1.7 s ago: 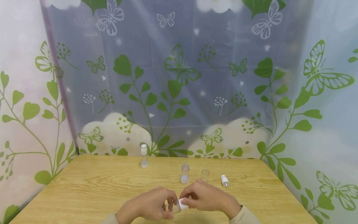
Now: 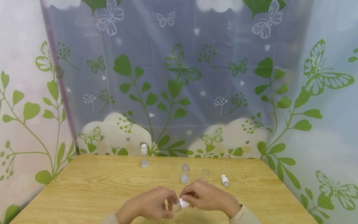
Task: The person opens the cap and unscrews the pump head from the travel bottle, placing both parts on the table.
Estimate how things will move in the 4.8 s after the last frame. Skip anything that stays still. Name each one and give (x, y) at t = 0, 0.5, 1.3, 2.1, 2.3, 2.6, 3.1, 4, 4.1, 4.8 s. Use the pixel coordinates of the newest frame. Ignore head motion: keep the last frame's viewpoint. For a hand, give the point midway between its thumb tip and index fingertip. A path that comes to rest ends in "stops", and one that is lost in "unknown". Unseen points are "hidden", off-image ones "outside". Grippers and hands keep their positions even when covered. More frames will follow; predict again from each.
white pump head: (185, 202) (185, 201) (184, 200) (184, 200) (184, 200) (185, 199) (188, 196) (200, 192) (202, 191) (213, 182)
right hand: (180, 194) (181, 199) (180, 197) (180, 197) (181, 198) (181, 197) (184, 194) (196, 191) (197, 190) (208, 178)

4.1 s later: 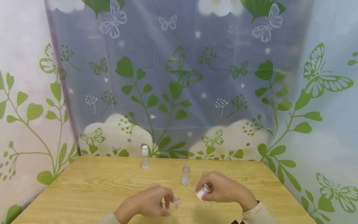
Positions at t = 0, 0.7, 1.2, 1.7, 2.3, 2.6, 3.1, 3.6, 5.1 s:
white pump head: (202, 192) (214, 183) (222, 180) (226, 185) (232, 195) (231, 198) (233, 200) stops
right hand: (198, 191) (209, 179) (216, 179) (221, 183) (226, 189) (226, 190) (226, 192) stops

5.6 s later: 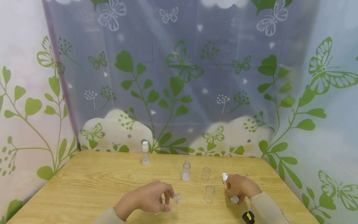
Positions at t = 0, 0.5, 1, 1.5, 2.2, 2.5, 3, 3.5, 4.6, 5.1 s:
clear travel bottle body: (173, 200) (173, 200) (173, 199) (173, 200) (173, 200) (172, 199) (171, 196) (177, 188) (187, 185) (187, 186)
left hand: (173, 200) (173, 200) (172, 199) (172, 200) (173, 199) (172, 199) (173, 195) (180, 187) (190, 180) (190, 182)
right hand: (228, 189) (228, 191) (228, 191) (227, 190) (226, 191) (226, 190) (224, 184) (219, 182) (206, 166) (206, 167)

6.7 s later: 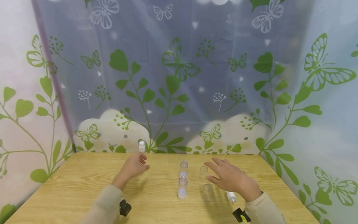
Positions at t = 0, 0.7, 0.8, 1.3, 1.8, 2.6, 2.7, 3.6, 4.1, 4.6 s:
clear travel bottle with white pump: (142, 154) (142, 154) (142, 153) (142, 153) (142, 153) (152, 168) (154, 170) (167, 187) (172, 192) (176, 196)
clear plastic cap: (142, 144) (142, 144) (142, 144) (142, 144) (145, 146) (158, 160) (161, 163) (180, 181) (182, 187) (186, 192)
left hand: (150, 161) (143, 156) (144, 155) (146, 156) (143, 158) (150, 173) (152, 176) (162, 192) (166, 195) (169, 197)
right hand: (205, 168) (204, 172) (204, 172) (204, 176) (202, 175) (192, 173) (191, 172) (185, 178) (184, 185) (184, 190)

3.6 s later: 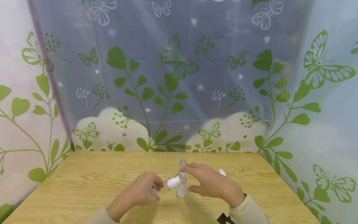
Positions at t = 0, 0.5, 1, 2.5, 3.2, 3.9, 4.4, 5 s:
clear travel bottle with white pump: (167, 185) (171, 190) (175, 195) (180, 199) (180, 200) (180, 201) (180, 200) (175, 197)
clear plastic cap: (179, 179) (181, 186) (185, 190) (190, 196) (190, 196) (190, 196) (190, 195) (194, 187)
left hand: (161, 190) (165, 193) (169, 195) (177, 201) (176, 202) (176, 202) (177, 202) (171, 202)
right hand: (184, 177) (183, 184) (184, 189) (185, 196) (186, 199) (185, 198) (184, 195) (189, 186)

